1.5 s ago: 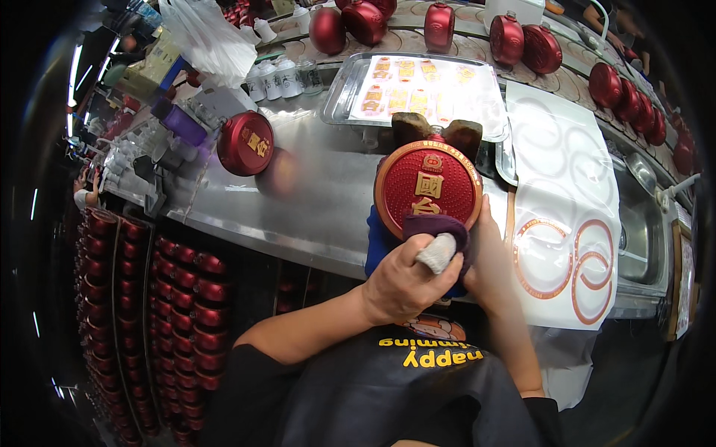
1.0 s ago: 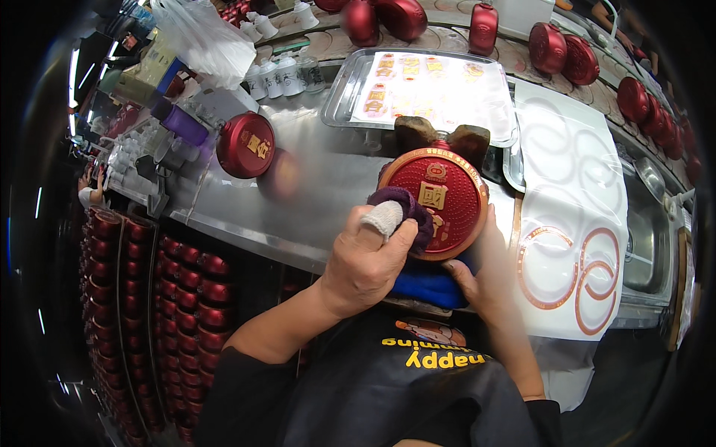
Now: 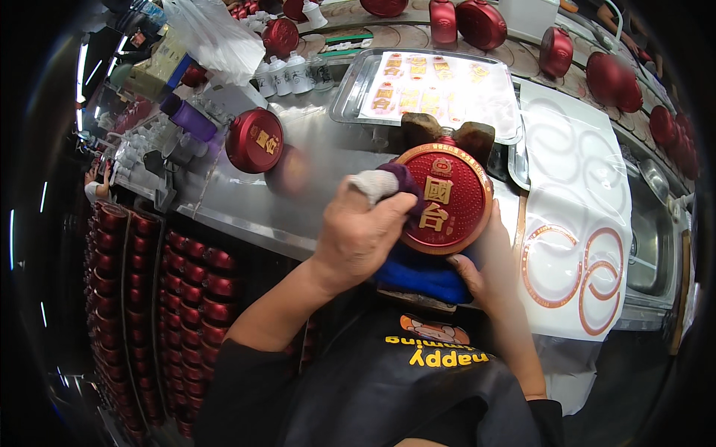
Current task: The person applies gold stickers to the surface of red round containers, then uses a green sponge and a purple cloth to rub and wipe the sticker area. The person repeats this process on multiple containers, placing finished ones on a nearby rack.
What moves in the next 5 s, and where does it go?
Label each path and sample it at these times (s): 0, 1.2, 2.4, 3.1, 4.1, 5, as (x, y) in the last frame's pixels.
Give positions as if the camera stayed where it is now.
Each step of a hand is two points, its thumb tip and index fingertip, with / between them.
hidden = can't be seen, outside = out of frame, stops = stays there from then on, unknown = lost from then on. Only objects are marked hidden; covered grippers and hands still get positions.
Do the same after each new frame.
red round container with gold characters: (441, 199) (453, 223) (254, 272) stops
red round container with gold characters: (255, 141) (255, 141) (255, 141) (255, 141) (443, 199) (410, 199)
purple cloth: (399, 186) (337, 179) stops
flat green sponge scraper: hidden (511, 251) (421, 261) (431, 258) (561, 263) hidden
left hand: (391, 217)/(406, 199) (460, 166)/(443, 161) (244, 261)/(239, 268) (238, 237)/(225, 243) (422, 171)/(424, 162) (386, 172)/(400, 159)
right hand: (450, 258)/(491, 199) (492, 255)/(506, 211) (431, 268)/(399, 217) (442, 273)/(412, 222) (560, 259)/(557, 227) (626, 252)/(630, 259)

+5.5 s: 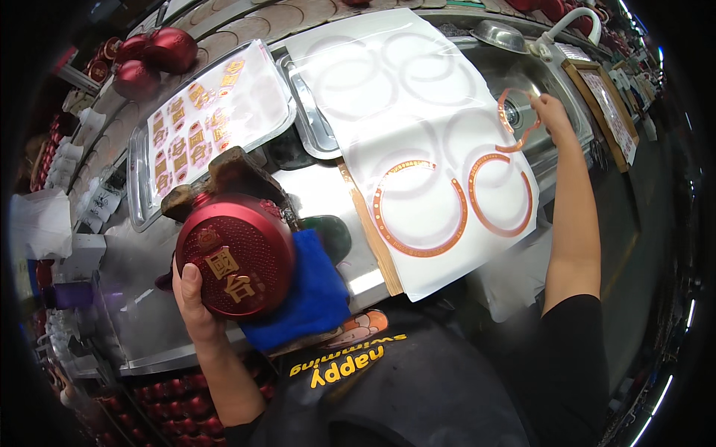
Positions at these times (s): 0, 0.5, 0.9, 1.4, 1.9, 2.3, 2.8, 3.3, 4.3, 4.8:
red round container with gold characters: (234, 257) (245, 254) (255, 255) stops
gold ring sticker: (517, 120) (516, 113) (257, 214) (201, 277) (204, 215) (192, 219) (193, 220) (194, 219) (187, 230) (190, 226)
left hand: (187, 265)/(201, 231) (204, 253)/(191, 223) (267, 245)/(251, 154) (214, 274)/(219, 273) (207, 213)/(199, 222) (210, 211)/(199, 221) (211, 208)/(199, 217) (210, 206)/(201, 213) (199, 223)/(196, 222) (204, 211)/(196, 218)
right hand: (528, 99)/(532, 109) (516, 85)/(524, 88) (374, 178)/(377, 170) (279, 230)/(296, 226) (258, 194)/(275, 190) (262, 220)/(230, 192) (268, 231)/(234, 203) (262, 230)/(231, 201) stops

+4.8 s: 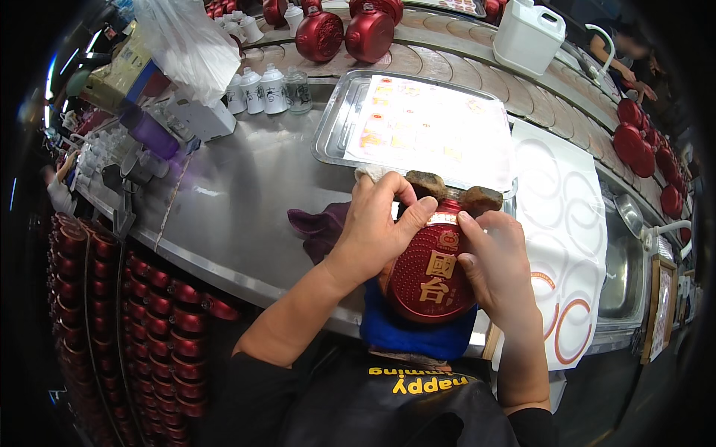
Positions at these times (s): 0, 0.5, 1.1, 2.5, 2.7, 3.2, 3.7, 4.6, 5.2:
gold ring sticker: (442, 219) (450, 219) (449, 218) (425, 220) (426, 221) (424, 223) (414, 232) stops
left hand: (432, 209)/(408, 203) (443, 211)/(403, 203) (443, 210)/(402, 203) (409, 229)/(409, 212) (407, 236)/(409, 209) (402, 243)/(407, 208) (393, 296)/(378, 274) (397, 297)/(391, 294) (395, 286)/(374, 256)
right hand: (460, 257)/(463, 218) (461, 256)/(463, 217) (460, 256)/(461, 217) (456, 252)/(454, 216) (455, 251)/(453, 214) (454, 253)/(450, 214) stops

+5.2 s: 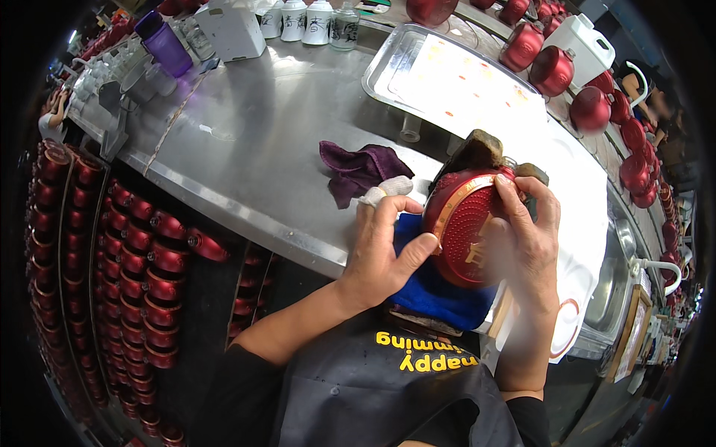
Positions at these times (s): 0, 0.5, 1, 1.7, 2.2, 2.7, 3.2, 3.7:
gold ring sticker: (463, 190) (464, 189) (473, 186) (464, 188) (464, 188) (464, 188) (475, 182) (479, 182)
flat green sponge scraper: (530, 208) (530, 208) (530, 207) (529, 207) (529, 208) (530, 207) (564, 235) (482, 259)
left hand: (436, 243)/(414, 208) (443, 225)/(422, 190) (450, 200)/(437, 171) (444, 239)/(430, 183) (438, 234)/(428, 178) (448, 235)/(434, 174) (443, 240)/(424, 175) (424, 265)/(431, 232)
right hand: (493, 220)/(499, 182) (496, 220)/(501, 181) (490, 223)/(499, 185) (494, 221)/(498, 182) (495, 221)/(499, 183) (494, 219)/(500, 181) (547, 231)/(573, 193) (482, 257)/(490, 235)

